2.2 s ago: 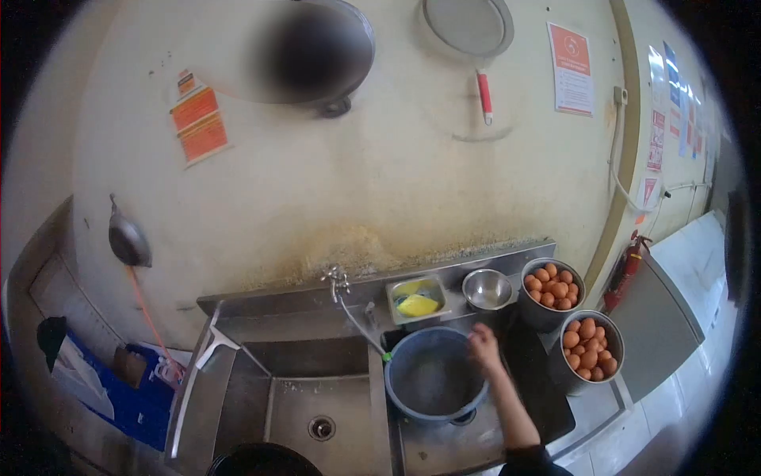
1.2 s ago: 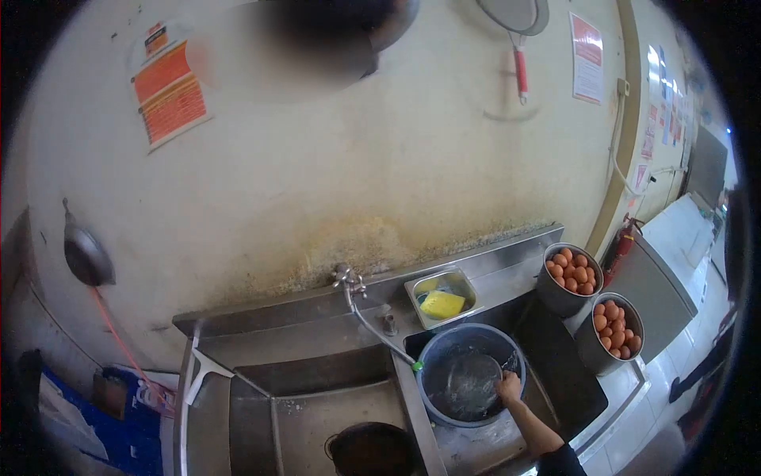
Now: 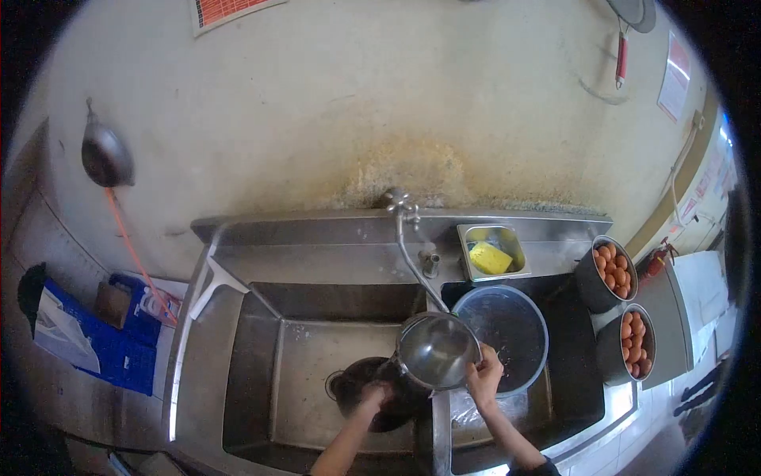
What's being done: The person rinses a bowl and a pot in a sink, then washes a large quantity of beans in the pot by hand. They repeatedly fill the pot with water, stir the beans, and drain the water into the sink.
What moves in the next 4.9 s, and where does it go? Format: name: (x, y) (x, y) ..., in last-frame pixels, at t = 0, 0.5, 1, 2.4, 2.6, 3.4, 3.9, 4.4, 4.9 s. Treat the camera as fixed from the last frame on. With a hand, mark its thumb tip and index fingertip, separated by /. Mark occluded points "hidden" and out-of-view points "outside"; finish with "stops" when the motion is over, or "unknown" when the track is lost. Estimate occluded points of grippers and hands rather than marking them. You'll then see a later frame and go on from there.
small stainless steel bowl: (436, 351) (405, 361) (500, 336) (476, 328) stops
black pot of beans: (378, 393) (378, 393) (378, 393) (365, 383) (366, 383) (365, 379) (365, 378) (364, 374) (363, 367)
left hand: (388, 383)/(389, 379) (371, 404)/(372, 399) (330, 395)/(326, 393) (342, 374)/(339, 368) (340, 373)/(338, 367) (342, 379)/(334, 368) (338, 377)/(335, 368) (341, 375)/(339, 360) (364, 372)/(361, 355)
right hand: (472, 360)/(473, 353) (437, 381)/(441, 381) (491, 373)/(519, 353) (378, 383)/(390, 376) (360, 404)/(359, 394) (371, 390)/(382, 382) (356, 373)/(364, 367) (369, 393)/(385, 383) (365, 377)/(371, 365)

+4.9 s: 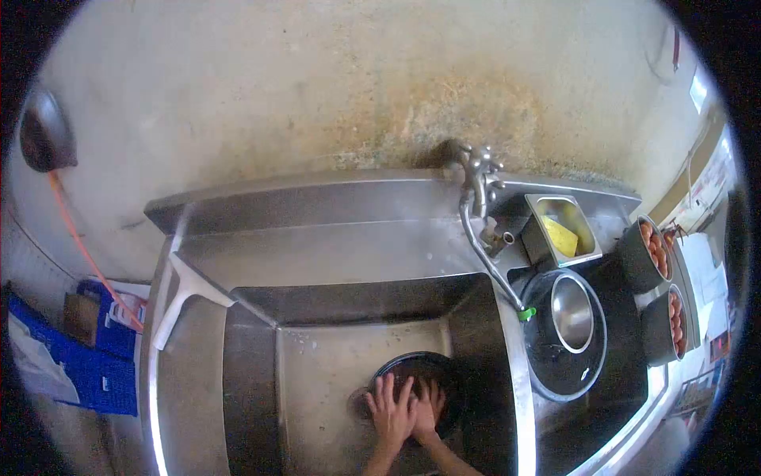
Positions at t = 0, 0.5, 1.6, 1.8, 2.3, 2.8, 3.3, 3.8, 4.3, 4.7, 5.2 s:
black pot of beans: (417, 395) (420, 398) (414, 419) (414, 428) (424, 443) (430, 453) (431, 455) (432, 453) (432, 449) (426, 435) (425, 415)
left hand: (416, 398)/(410, 377) (406, 396)/(404, 386) (377, 398)/(378, 384) (373, 408)/(374, 393) (384, 428)/(380, 413) (386, 441)/(382, 425) (388, 447)/(382, 433) (387, 446)/(387, 436) (387, 443)/(390, 437) (382, 419)/(379, 412) (392, 400)/(390, 392)
right hand: (406, 398)/(410, 381) (399, 389)/(402, 373) (440, 459)/(433, 455) (444, 469)/(437, 466) outside outside outside outside outside (463, 461)/(460, 461) (609, 342)/(629, 333)

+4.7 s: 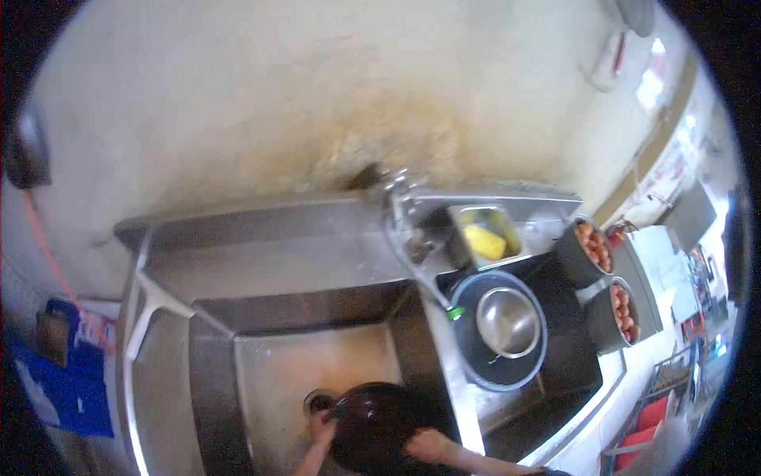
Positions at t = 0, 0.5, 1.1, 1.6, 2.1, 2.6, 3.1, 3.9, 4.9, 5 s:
small stainless steel bowl: (508, 322) (509, 321) (510, 333) (501, 340) (386, 372) (358, 385) (389, 413) (505, 326) stops
black pot of beans: (378, 430) (375, 411) (372, 417) (372, 417) (372, 417) (372, 417) (372, 417) (381, 410) stops
left hand: (335, 416)/(332, 410) (342, 397)/(339, 391) (308, 413)/(289, 404) (403, 416)/(386, 400) (400, 403)/(409, 396) (360, 394)/(381, 385) (362, 408)/(373, 402) (336, 400)/(334, 402) stops
right hand: (414, 450)/(411, 450) (542, 334)/(563, 325) (530, 335)/(531, 329) (530, 353)/(531, 342) (415, 392)/(418, 370) (372, 390)/(375, 381) (386, 402)/(389, 396) (355, 425)/(347, 413) (350, 413)/(359, 401) (350, 405)/(359, 394)

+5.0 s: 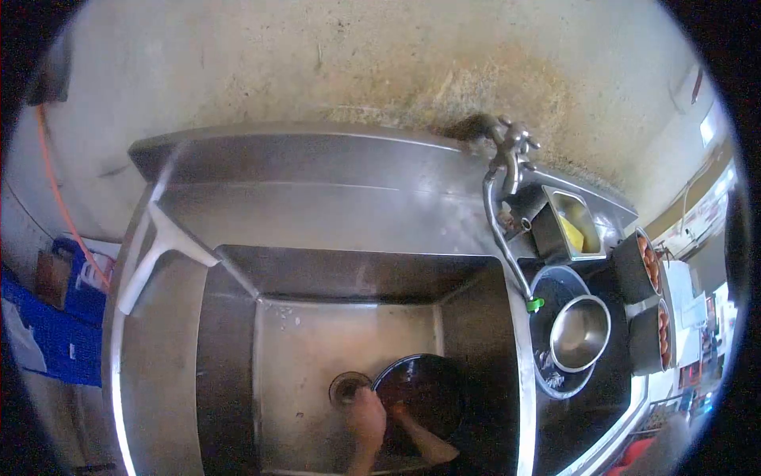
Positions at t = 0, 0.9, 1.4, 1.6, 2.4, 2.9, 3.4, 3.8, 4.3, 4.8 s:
right hand: (380, 393)/(390, 381) (410, 387)/(416, 378) (382, 396)/(394, 386) (392, 401)/(402, 390) (412, 385)/(412, 376) (377, 402)/(386, 395) (381, 394)/(383, 385) (408, 383)/(421, 374) (401, 415)/(403, 393) (391, 392)/(396, 371)

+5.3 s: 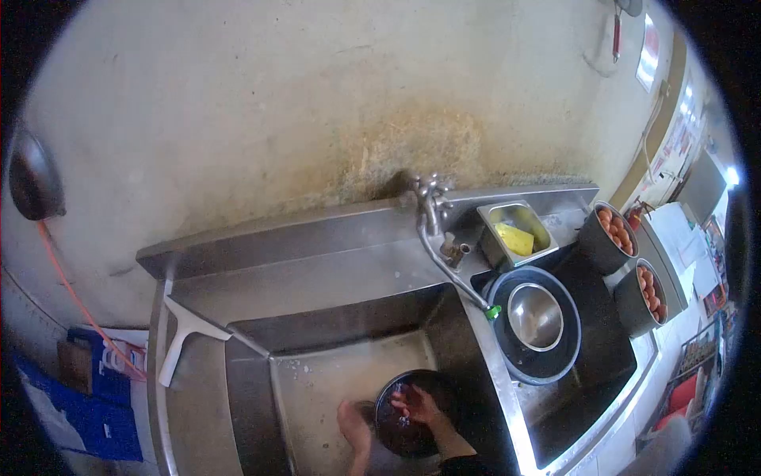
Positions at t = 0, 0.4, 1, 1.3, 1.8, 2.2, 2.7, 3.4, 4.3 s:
black pot of beans: (417, 412) (417, 412) (418, 412) (420, 421) (422, 447) (428, 454) (428, 454) (429, 446) (421, 424)
left hand: (351, 404)/(346, 398) (369, 400)/(354, 388) (387, 391)/(386, 378) (383, 404)/(379, 394) (380, 440)/(375, 429) (389, 451)/(380, 437) (391, 452)/(381, 436) (391, 446)/(382, 431) (386, 413)/(381, 412)
right hand: (415, 383)/(402, 387) (401, 407)/(405, 387) (438, 445)/(434, 442) (450, 452)/(442, 451) (463, 471)/(457, 470) (469, 473)/(469, 471) (470, 471)/(465, 471) (461, 463)/(462, 462) (534, 376)/(533, 359)

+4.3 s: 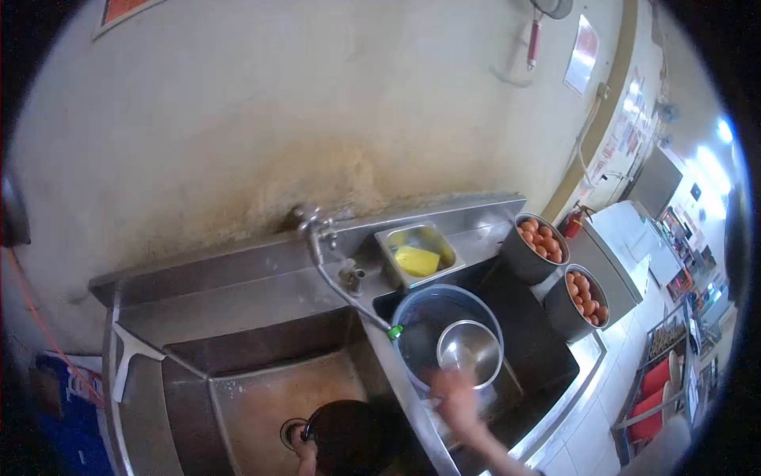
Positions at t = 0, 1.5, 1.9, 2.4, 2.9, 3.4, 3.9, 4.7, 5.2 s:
small stainless steel bowl: (468, 353) (392, 376) (328, 404) (336, 440) (465, 331) (455, 344) (369, 404) (411, 336) (411, 336)
left hand: (313, 428)/(308, 427) (382, 408)/(381, 403) (330, 422)/(347, 418) (316, 429)/(330, 423) (274, 440)/(277, 436) (350, 432)/(345, 419) (359, 421)/(369, 415) (305, 431)/(295, 429) (312, 433)/(302, 423)
right hand: (437, 392)/(433, 376) (420, 390)/(419, 375) (346, 410)/(347, 399) (337, 428)/(334, 421) (495, 340)/(509, 318) (470, 360)/(474, 343) (377, 399)/(368, 393) (414, 396)/(423, 374) (321, 429)/(324, 419)

